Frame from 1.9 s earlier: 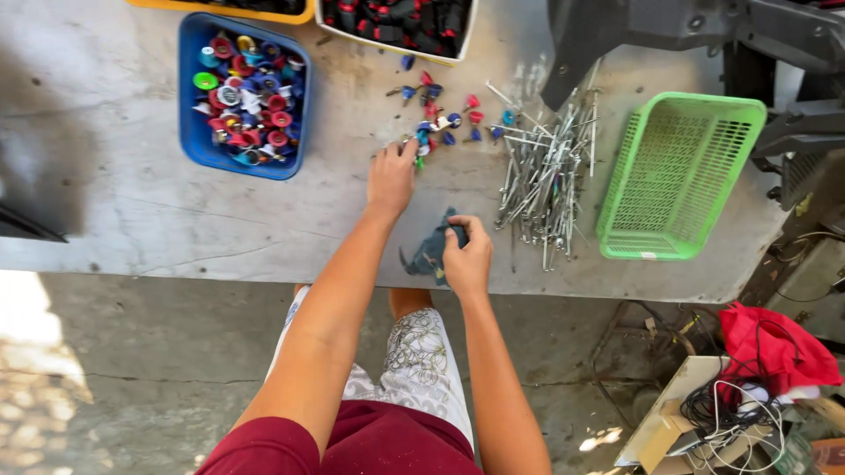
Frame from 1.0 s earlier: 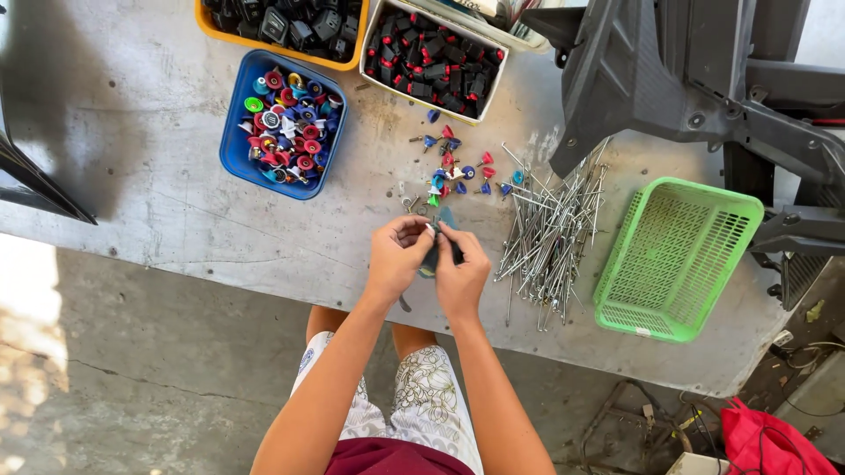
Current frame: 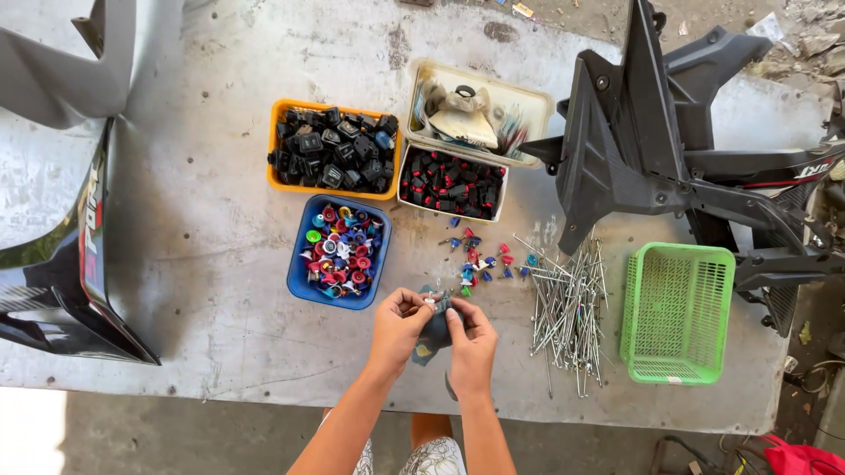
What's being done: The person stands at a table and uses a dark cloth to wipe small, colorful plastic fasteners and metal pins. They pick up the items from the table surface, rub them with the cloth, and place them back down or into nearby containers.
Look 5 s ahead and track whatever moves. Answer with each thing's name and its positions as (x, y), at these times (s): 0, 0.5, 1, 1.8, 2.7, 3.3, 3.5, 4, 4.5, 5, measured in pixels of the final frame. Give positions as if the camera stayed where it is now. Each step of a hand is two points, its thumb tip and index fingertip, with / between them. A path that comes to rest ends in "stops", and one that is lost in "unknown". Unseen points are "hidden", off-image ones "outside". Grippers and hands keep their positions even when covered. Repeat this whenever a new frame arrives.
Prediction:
dark blue-gray cloth: (434, 330) (422, 349) (435, 330) (438, 352) (469, 355) (470, 339) (472, 340) (440, 348) (429, 319) (411, 349)
white-capped fastener: (430, 302) (411, 300) (425, 305) (389, 293) hidden hidden hidden hidden hidden hidden
red-capped fastener: hidden hidden hidden hidden hidden (474, 312) (473, 311) (447, 321) (409, 311) (438, 314)
left hand: (430, 309)/(423, 309) (411, 310)/(414, 292) (414, 308)/(425, 297) (376, 284)/(379, 287) (443, 295)/(431, 284) (475, 303)/(469, 305) (470, 300)/(466, 308) (445, 316)/(443, 318) (414, 321)/(418, 307) (424, 321)/(427, 318)
right hand: (450, 317)/(447, 301) (430, 321)/(421, 321) (431, 332)/(432, 317) (445, 303)/(443, 333) (485, 325)/(487, 325) (476, 312)/(468, 312) (467, 320)/(473, 312) (450, 327)/(450, 330) (438, 328)/(435, 306) (432, 336)/(430, 330)

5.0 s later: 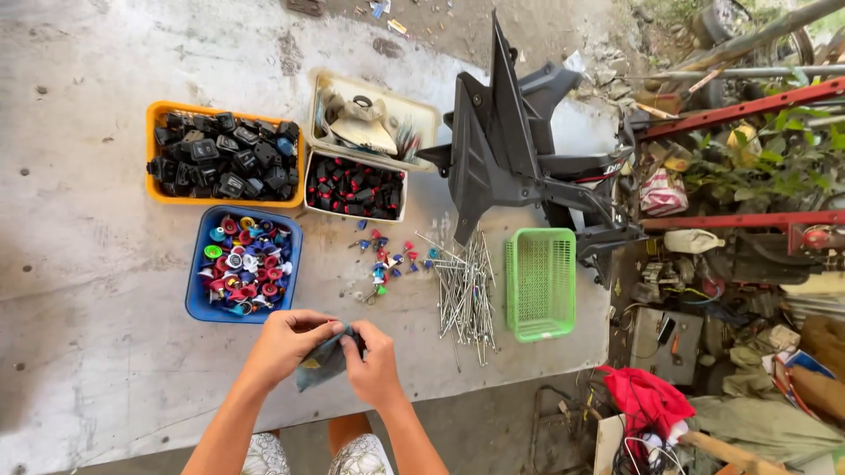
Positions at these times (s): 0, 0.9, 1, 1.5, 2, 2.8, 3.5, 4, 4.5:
dark blue-gray cloth: (326, 359) (405, 335) (411, 335) (415, 331) (374, 339) (333, 322) (392, 354) (405, 319) (408, 326)
red-capped fastener: (347, 318) (401, 312) (407, 312) (421, 311) (367, 312) hidden hidden hidden hidden
left hand: (334, 328)/(336, 325) (400, 322)/(409, 306) (406, 320)/(415, 309) (419, 321)/(423, 308) (371, 320)/(373, 311) (219, 249)/(212, 246) (332, 286)/(334, 281) (387, 303)/(388, 309) (371, 310)/(378, 320)
right hand: (346, 341)/(343, 336) (415, 317)/(417, 322) (425, 315)/(427, 325) (426, 312)/(419, 313) (382, 317)/(383, 338) (353, 313)/(368, 329) (397, 339)/(400, 322) (395, 312)/(395, 305) (377, 318)/(379, 309)

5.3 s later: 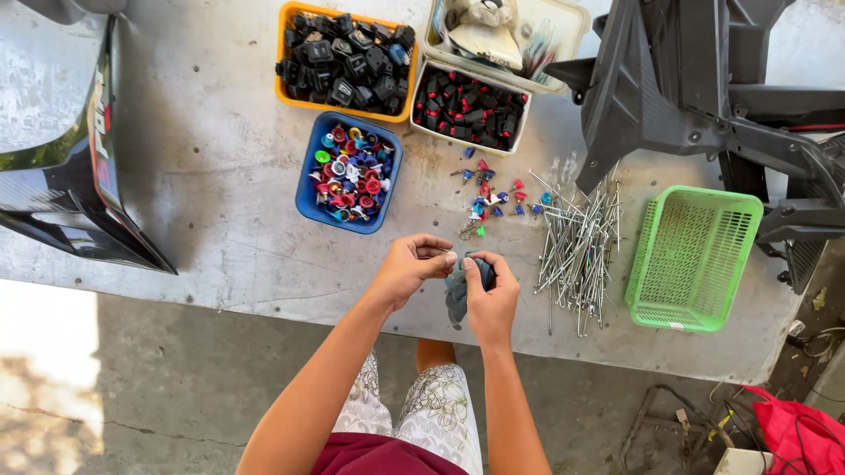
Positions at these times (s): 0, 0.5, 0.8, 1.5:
dark blue-gray cloth: (463, 286) (428, 281) (423, 272) (469, 311)
small silver fastener: (452, 257) (447, 249) (426, 241) hidden
left hand: (452, 259)/(450, 249) (446, 251)/(446, 242) (426, 227)/(425, 226) (466, 235)/(458, 219)
right hand: (470, 263)/(467, 259) (446, 257)/(440, 250) (434, 253)/(424, 246) (502, 282)/(495, 279)

